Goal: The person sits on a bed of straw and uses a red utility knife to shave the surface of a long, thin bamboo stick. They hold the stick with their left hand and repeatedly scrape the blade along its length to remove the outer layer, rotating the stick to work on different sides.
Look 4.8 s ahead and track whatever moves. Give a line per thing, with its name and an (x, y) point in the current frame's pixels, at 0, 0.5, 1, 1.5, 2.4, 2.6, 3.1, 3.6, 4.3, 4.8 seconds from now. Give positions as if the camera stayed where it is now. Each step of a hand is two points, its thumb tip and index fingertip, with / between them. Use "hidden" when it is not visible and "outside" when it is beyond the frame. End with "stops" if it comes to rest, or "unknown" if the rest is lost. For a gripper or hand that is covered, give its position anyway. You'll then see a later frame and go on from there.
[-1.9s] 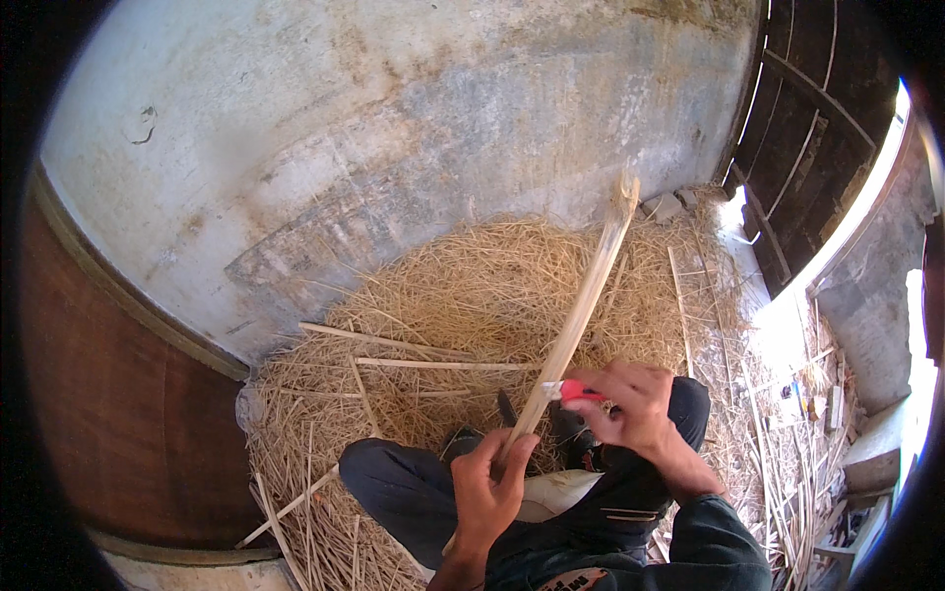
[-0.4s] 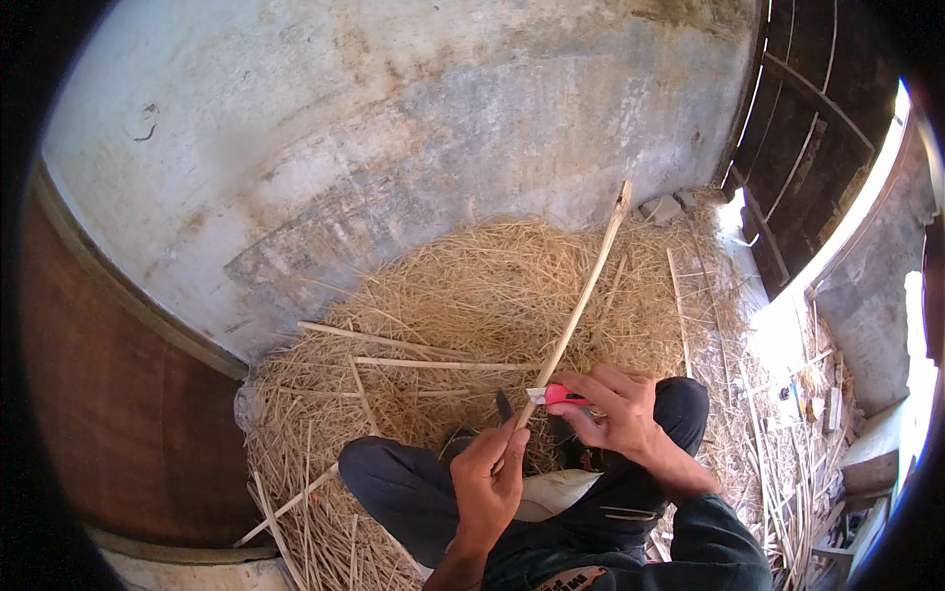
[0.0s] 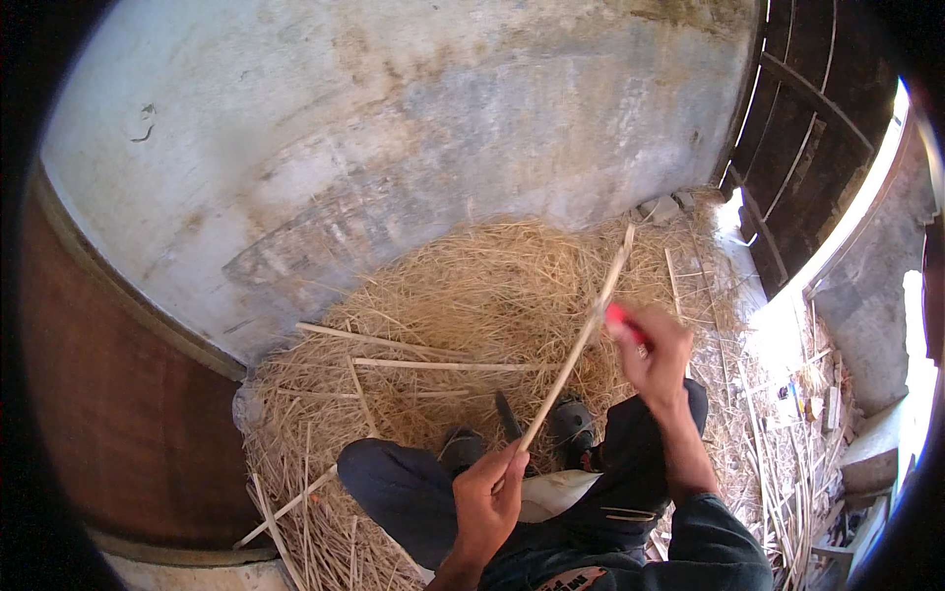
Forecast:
long thin bamboo stick: (561, 380) (565, 384) (568, 369) (562, 347) (573, 383) (576, 375) (576, 365) (562, 309) (452, 283) (474, 365)
red utility knife: (625, 324) (639, 307) (645, 327) (569, 401) (650, 301) (658, 301) (685, 294) (599, 348) (574, 350) (592, 359)
left hand: (523, 455)/(522, 440) (520, 466)/(525, 446) (513, 459)/(521, 441) (527, 436)/(523, 413) (533, 468)/(527, 447) (530, 474)/(519, 449) (501, 464)/(496, 449) (511, 439)/(547, 437) (451, 416)/(427, 395) (417, 390)/(387, 352)
right hand: (605, 328)/(614, 311) (623, 307)/(631, 296) (656, 307)/(624, 321) (552, 416)/(559, 390) (636, 300)/(642, 288) (645, 295)/(647, 287) (697, 274)/(668, 289) (588, 363)/(574, 346) (563, 365)/(554, 338) (589, 376)/(575, 349)

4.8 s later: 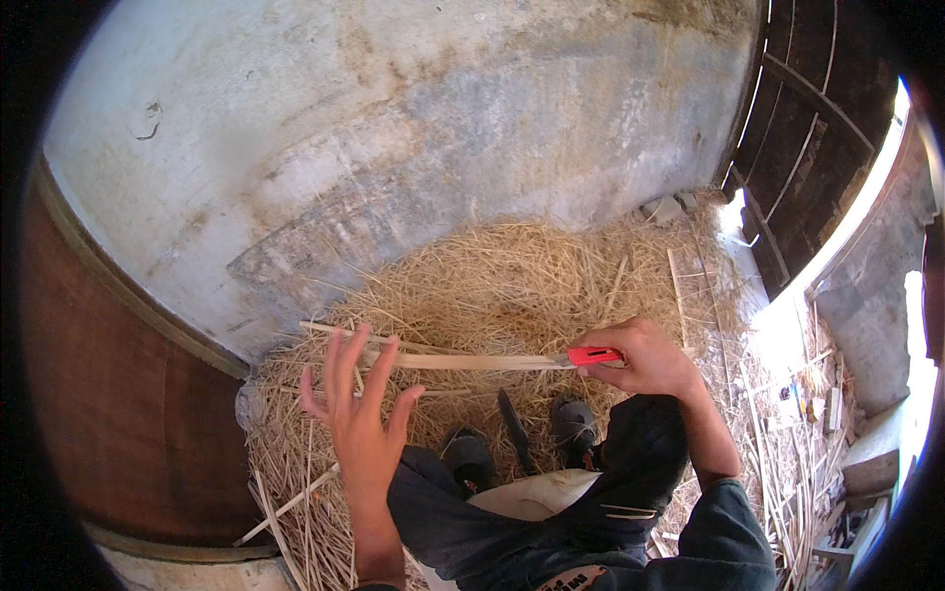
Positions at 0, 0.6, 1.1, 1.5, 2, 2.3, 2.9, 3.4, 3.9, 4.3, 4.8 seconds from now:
long thin bamboo stick: (475, 362) (498, 384) (523, 336) (507, 367) (583, 260) (564, 215) (584, 214) (566, 215) (592, 217) (597, 220) (588, 221)
red utility knife: (592, 356) (634, 344) (658, 323) (648, 336) (667, 316) (606, 378) (559, 397) (556, 401) stops
left hand: (419, 386)/(390, 347) (377, 406)/(379, 384) (314, 375)/(308, 350) (471, 395)/(456, 344) (508, 404)/(494, 397) (538, 414)/(519, 393) (543, 414)/(521, 403) (541, 411)/(518, 399) (542, 408)/(517, 406) (538, 411)/(514, 409) (532, 419)/(507, 417)
right hand: (589, 373)/(575, 347) (626, 373)/(616, 346) (640, 354)/(641, 328) (640, 363)/(628, 338) (650, 327)/(651, 301) (580, 394)/(587, 365) (555, 414)/(555, 378) (550, 418)/(550, 384) stops

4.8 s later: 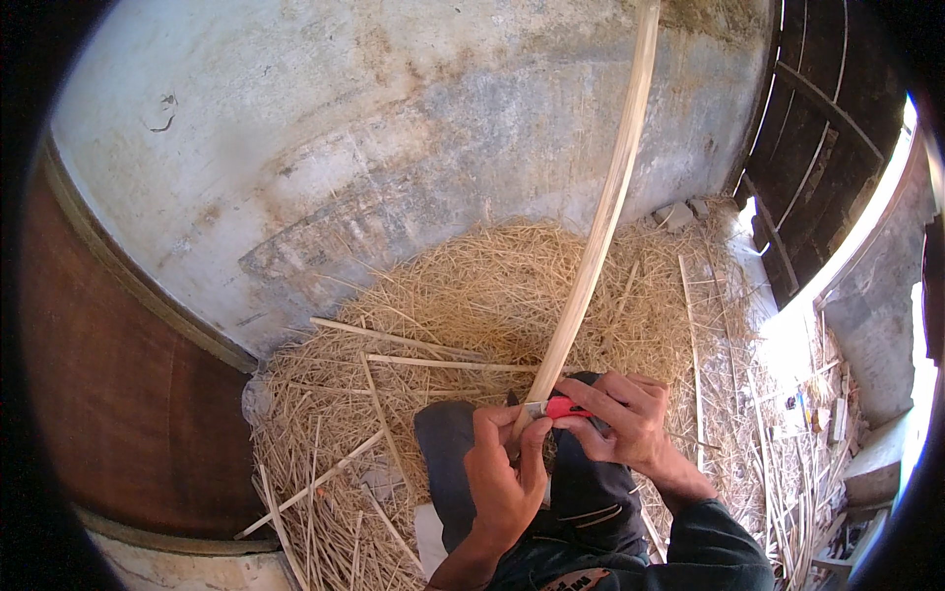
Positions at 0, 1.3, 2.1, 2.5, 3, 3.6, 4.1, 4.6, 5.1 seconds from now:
long thin bamboo stick: (605, 225) (594, 299) (588, 282) (590, 235) (587, 228) (601, 280) (616, 325) (596, 249) (592, 245)
red utility knife: (565, 408) (638, 300) (671, 297) (592, 385) (565, 405) (627, 319) (684, 248) (580, 401) (577, 413)
left hand: (546, 419)/(521, 417) (526, 449)/(513, 453) (528, 436)/(529, 438) (530, 425)/(533, 424) (555, 422)/(541, 412) (556, 435)/(549, 442) (549, 471)/(543, 478) (540, 431)/(544, 441) (558, 435)/(548, 435)
right hand: (558, 422)/(561, 383) (624, 309)/(620, 295) (651, 291)/(649, 259) (573, 400)/(578, 370) (558, 421)/(562, 389) (608, 329)/(615, 307) (686, 249)/(669, 255) (559, 418)/(565, 389) (559, 426)/(564, 396)

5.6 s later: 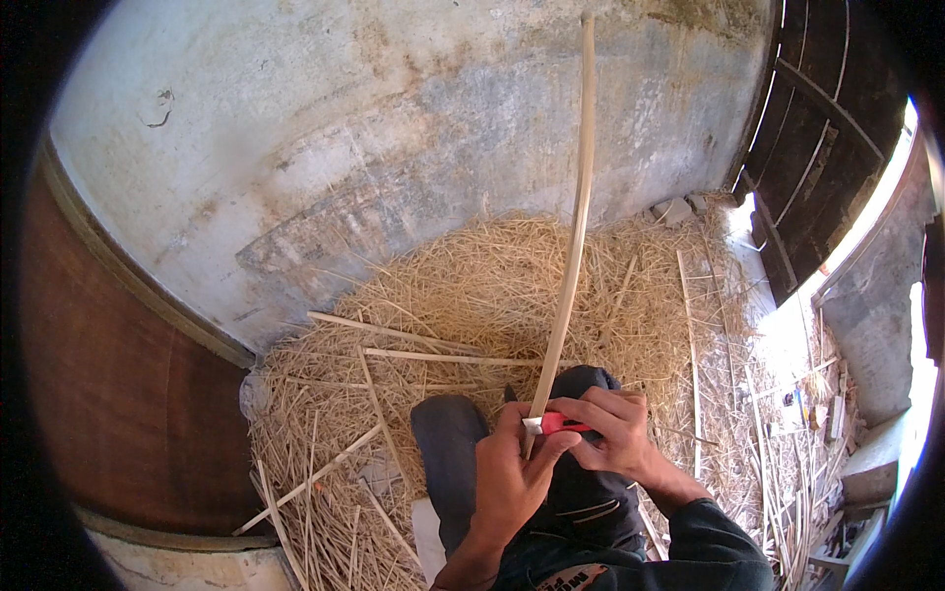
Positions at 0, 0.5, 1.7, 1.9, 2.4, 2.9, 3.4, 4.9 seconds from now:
long thin bamboo stick: (579, 232) (580, 241) (578, 242) (583, 243) (571, 240) (571, 236) (557, 250) (603, 253)
red utility knife: (561, 424) (568, 412) (565, 405) (566, 409) (561, 408) (561, 411) (658, 295) (583, 401)
left hand: (577, 428)/(544, 418) (568, 416)/(542, 413) (542, 423)/(532, 425) (543, 426)/(533, 428) (536, 425)/(529, 431) (537, 425)/(530, 432) (542, 455)/(530, 460) (561, 424)/(543, 418)
right hand: (554, 437)/(554, 405) (557, 425)/(559, 395) (551, 417)/(556, 386) (554, 418)/(559, 388) (549, 419)/(554, 389) (551, 416)/(556, 391) (650, 298)/(651, 293) (566, 412)/(578, 382)

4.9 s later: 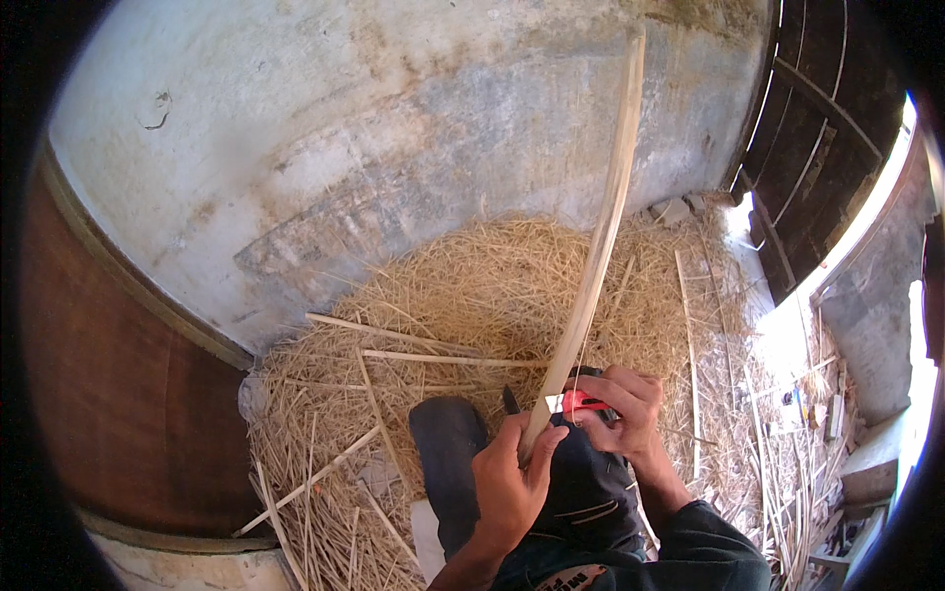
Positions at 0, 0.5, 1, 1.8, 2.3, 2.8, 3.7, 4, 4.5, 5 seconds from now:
long thin bamboo stick: (601, 254) (615, 276) (592, 297) (583, 343) (568, 331) (545, 319) (539, 339) (511, 363) (475, 359) (493, 281)
red utility knife: (582, 402) (621, 348) (626, 303) (640, 221) (637, 246) (607, 319) (654, 237) (640, 258) (648, 274) (663, 237)
left hand: (559, 425)/(542, 420) (556, 441)/(544, 443) (544, 464)/(534, 465) (531, 491)/(521, 492) (489, 466)/(484, 457) (472, 447)/(470, 445) (443, 458)/(438, 452) (417, 465)/(413, 458) (395, 463)/(391, 458) (443, 434)/(444, 426)
right hand: (565, 413)/(576, 383) (591, 359)/(605, 336) (608, 305)/(615, 287) (627, 214)/(629, 204) (653, 223)/(621, 230) (625, 298)/(595, 308) (631, 240)/(621, 243) (625, 265)/(620, 266) (636, 286)/(630, 286) (647, 239)/(648, 223)

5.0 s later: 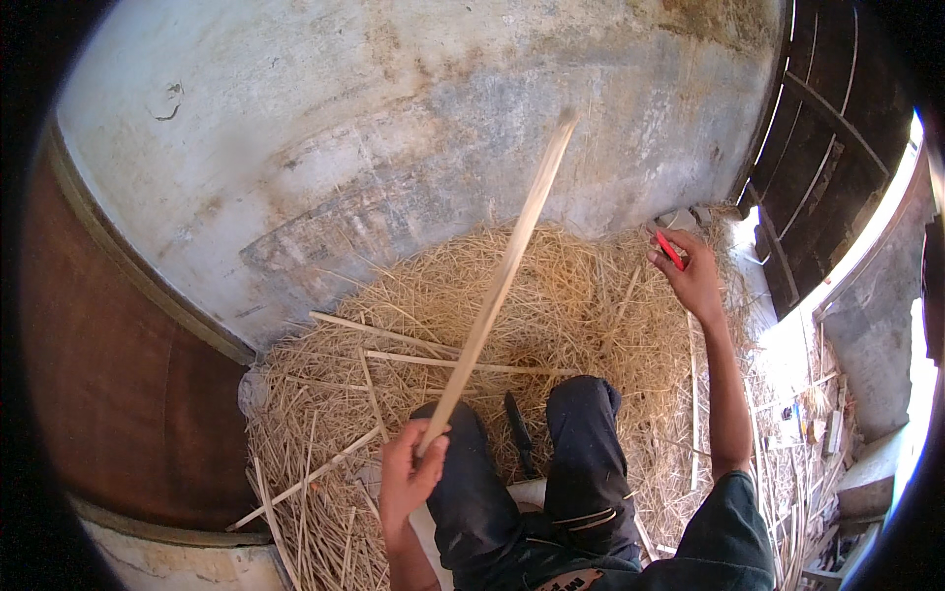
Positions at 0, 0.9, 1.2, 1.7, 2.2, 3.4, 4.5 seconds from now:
long thin bamboo stick: (499, 288) (589, 240) (566, 236) (612, 246) (563, 223) (599, 219) (691, 285)
red utility knife: (669, 250) (594, 348) (573, 381) (618, 333) (576, 398) (556, 423) (685, 277)
left hand: (443, 439)/(444, 431) (534, 414)/(539, 406) (555, 421)/(525, 386) (565, 428)/(554, 399) (582, 426)/(514, 386) (579, 426)/(523, 386) (593, 465)/(558, 432)
right hand: (652, 251)/(654, 236) (574, 362)/(576, 329) (561, 396)/(564, 366) (570, 345)/(562, 324) (563, 414)/(566, 378) (566, 429)/(557, 402) (675, 277)/(679, 265)

